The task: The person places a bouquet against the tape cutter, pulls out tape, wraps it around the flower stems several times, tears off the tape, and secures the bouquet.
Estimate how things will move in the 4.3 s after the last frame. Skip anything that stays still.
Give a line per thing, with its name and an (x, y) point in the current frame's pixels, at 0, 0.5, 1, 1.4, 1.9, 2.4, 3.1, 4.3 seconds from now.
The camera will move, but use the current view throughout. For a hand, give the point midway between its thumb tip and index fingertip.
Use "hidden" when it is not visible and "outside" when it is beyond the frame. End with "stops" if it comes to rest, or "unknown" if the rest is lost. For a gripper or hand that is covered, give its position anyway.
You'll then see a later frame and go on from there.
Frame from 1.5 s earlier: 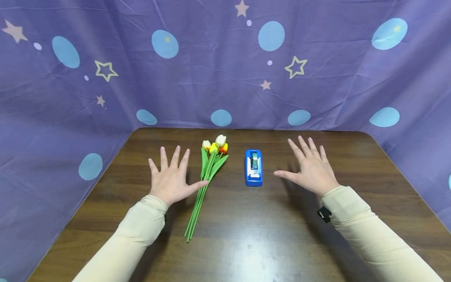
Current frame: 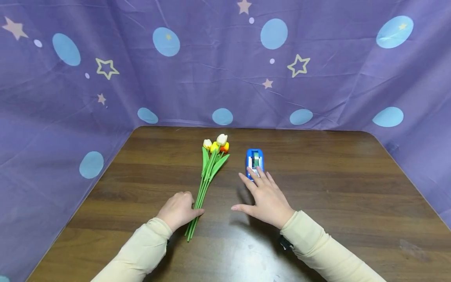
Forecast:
bouquet of artificial tulips: (209, 174) (209, 174) (208, 174) (208, 174) (211, 175) (215, 175) (217, 175) (220, 175)
left hand: (193, 212) (192, 213) (192, 213) (192, 212) (200, 210) (209, 208) (212, 208) (218, 209)
right hand: (232, 190) (225, 193) (222, 193) (220, 194) (213, 207) (203, 219) (204, 220) (213, 222)

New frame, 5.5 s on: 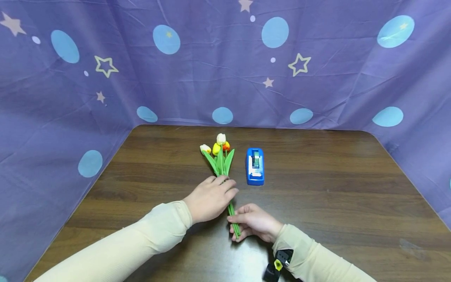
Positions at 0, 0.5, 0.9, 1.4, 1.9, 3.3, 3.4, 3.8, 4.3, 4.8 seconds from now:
bouquet of artificial tulips: (223, 175) (223, 177) (222, 179) (218, 182) (214, 187) (207, 196) (208, 197) (207, 199) stops
left hand: (227, 195) (229, 197) (227, 196) (228, 199) (226, 205) (226, 211) (227, 211) (227, 211) (229, 211) (231, 212)
right hand: (223, 222) (230, 225) (235, 228) (240, 233) (246, 235) (254, 228) (255, 227) (255, 226) (258, 223) (262, 219)

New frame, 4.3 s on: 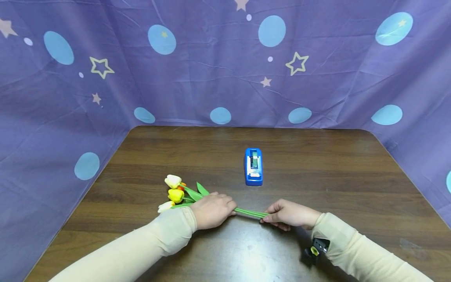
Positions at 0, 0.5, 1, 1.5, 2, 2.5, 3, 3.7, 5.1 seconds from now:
bouquet of artificial tulips: (204, 203) (205, 202) (204, 199) (206, 194) (207, 190) (208, 188) stops
left hand: (227, 213) (229, 213) (235, 204) (235, 198) (237, 193) (237, 190) stops
right hand: (257, 224) (260, 220) (259, 204) (261, 198) (261, 192) (261, 189) (261, 184) (263, 184) (265, 168)

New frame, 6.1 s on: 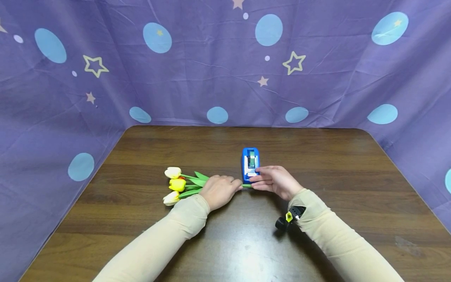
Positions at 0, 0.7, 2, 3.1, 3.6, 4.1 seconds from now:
right hand: (251, 172) (248, 172) (249, 170) (248, 172) (247, 175) (247, 182)

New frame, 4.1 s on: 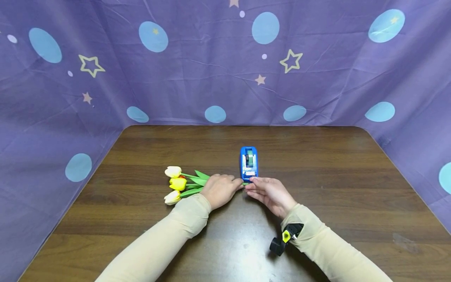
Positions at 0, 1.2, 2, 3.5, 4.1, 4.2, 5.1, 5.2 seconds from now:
right hand: (245, 181) (243, 190) (244, 191) (245, 188) (246, 186) (246, 186) (247, 184) (248, 183)

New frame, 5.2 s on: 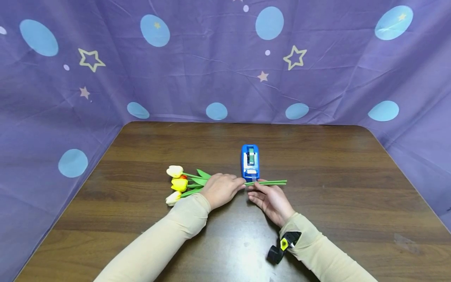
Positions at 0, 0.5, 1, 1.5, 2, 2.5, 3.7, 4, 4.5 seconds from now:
bouquet of artificial tulips: (208, 185) (208, 184) (208, 182) (208, 180) (208, 178) (208, 178) (209, 177) stops
right hand: (249, 182) (250, 183) (253, 180) (265, 180) (268, 178) (261, 180) (251, 186) stops

